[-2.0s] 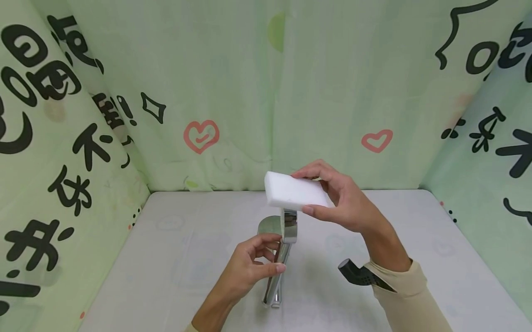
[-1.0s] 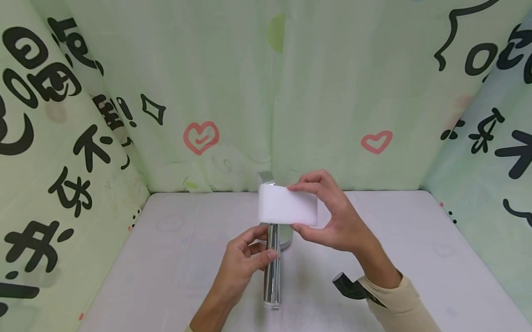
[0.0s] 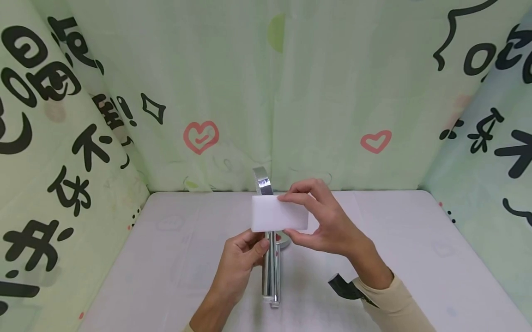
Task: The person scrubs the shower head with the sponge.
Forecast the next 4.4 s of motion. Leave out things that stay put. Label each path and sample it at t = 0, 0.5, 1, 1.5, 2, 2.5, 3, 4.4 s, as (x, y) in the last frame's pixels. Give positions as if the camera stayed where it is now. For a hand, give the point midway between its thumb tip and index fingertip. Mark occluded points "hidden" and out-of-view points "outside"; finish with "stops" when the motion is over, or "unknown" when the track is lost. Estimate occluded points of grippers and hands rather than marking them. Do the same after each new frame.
chrome handheld shower head: (270, 236) (270, 230) (269, 229) (268, 232) (268, 231) (269, 230) (272, 230) (259, 221)
white rectangular sponge: (279, 213) (282, 203) (283, 200) (279, 209) (279, 207) (285, 201) (289, 188) (285, 199)
right hand: (290, 213) (294, 204) (295, 201) (292, 209) (292, 207) (297, 202) (301, 193) (296, 203)

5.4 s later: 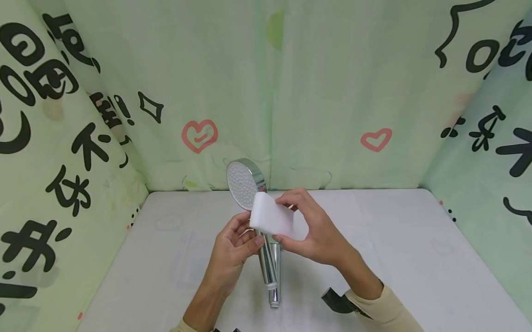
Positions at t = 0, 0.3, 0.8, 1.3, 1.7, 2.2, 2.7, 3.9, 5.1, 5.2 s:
chrome handheld shower head: (250, 205) (248, 203) (251, 210) (252, 210) (250, 209) (248, 211) (248, 214) (265, 219) (268, 223) (269, 222)
white rectangular sponge: (272, 216) (270, 222) (269, 224) (271, 224) (273, 234) (269, 230) (271, 220) (283, 198) (279, 199) (278, 199)
right hand: (283, 219) (280, 225) (279, 230) (281, 232) (281, 236) (280, 233) (283, 223) (297, 201) (293, 201) (293, 201)

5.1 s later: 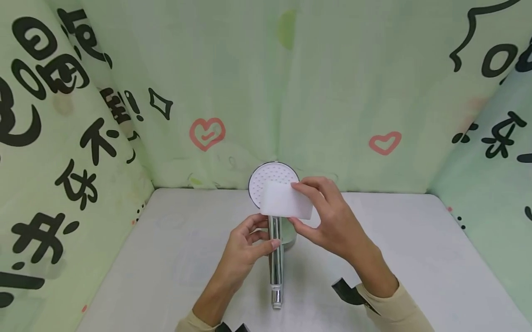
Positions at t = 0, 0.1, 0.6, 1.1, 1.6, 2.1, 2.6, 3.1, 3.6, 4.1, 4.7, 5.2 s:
white rectangular sponge: (286, 200) (286, 200) (286, 203) (290, 193) (292, 183) (288, 192) (284, 202) (284, 205) (288, 194) (290, 186) (292, 178) (285, 192)
left hand: (283, 227) (283, 227) (285, 227) (289, 232) (292, 235) (292, 233) (288, 229) (286, 228) (288, 231) stops
right hand: (300, 203) (300, 202) (300, 205) (303, 196) (306, 187) (302, 195) (296, 204) (299, 207) (305, 196) (306, 189) (308, 182) (301, 193)

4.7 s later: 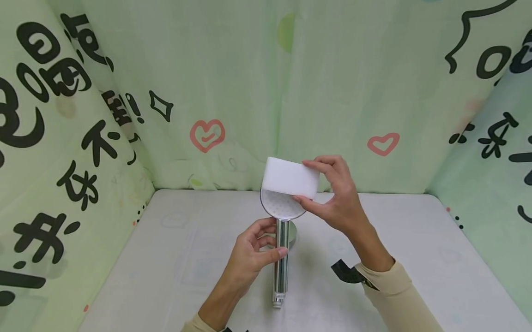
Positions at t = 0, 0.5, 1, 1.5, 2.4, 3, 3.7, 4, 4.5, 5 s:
white rectangular sponge: (290, 178) (283, 192) (281, 204) (292, 188) (285, 189) (280, 204) (280, 193) (281, 190) (290, 181) (284, 195)
right hand: (307, 182) (299, 193) (296, 205) (307, 191) (302, 192) (296, 206) (296, 196) (298, 192) (306, 185) (300, 198)

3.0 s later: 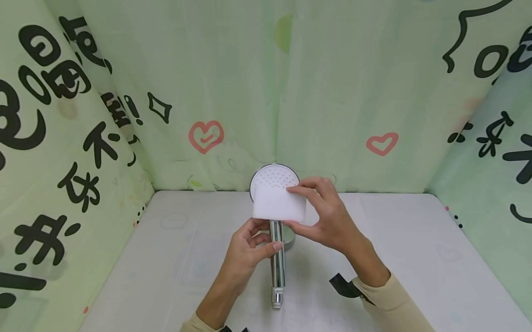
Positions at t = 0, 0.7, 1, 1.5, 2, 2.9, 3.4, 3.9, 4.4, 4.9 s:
chrome handheld shower head: (276, 226) (278, 224) (278, 224) (276, 223) (273, 220) (270, 222) (263, 189) (261, 192) (268, 188) (267, 191)
white rectangular sponge: (279, 204) (278, 193) (280, 190) (289, 181) (283, 195) (278, 203) (274, 215) stops
left hand: (285, 229) (286, 230) (287, 231) (285, 230) (283, 226) (278, 224) (275, 219) stops
right hand: (294, 206) (295, 196) (297, 192) (305, 185) (298, 199) (293, 206) (288, 218) stops

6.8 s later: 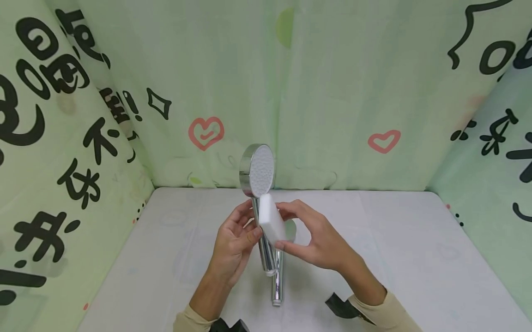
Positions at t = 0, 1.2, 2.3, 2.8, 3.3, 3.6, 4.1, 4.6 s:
chrome handheld shower head: (256, 204) (251, 205) (254, 203) (253, 203) (248, 202) (245, 201) (251, 204) (256, 206)
white rectangular sponge: (272, 219) (276, 228) (275, 219) (275, 222) (275, 235) (276, 237) (274, 228) (275, 219)
left hand: (269, 213) (268, 211) (271, 212) (270, 211) (262, 206) (258, 205) (264, 208) (270, 211)
right hand: (282, 225) (286, 232) (286, 224) (284, 226) (284, 237) (285, 239) (283, 229) (284, 221)

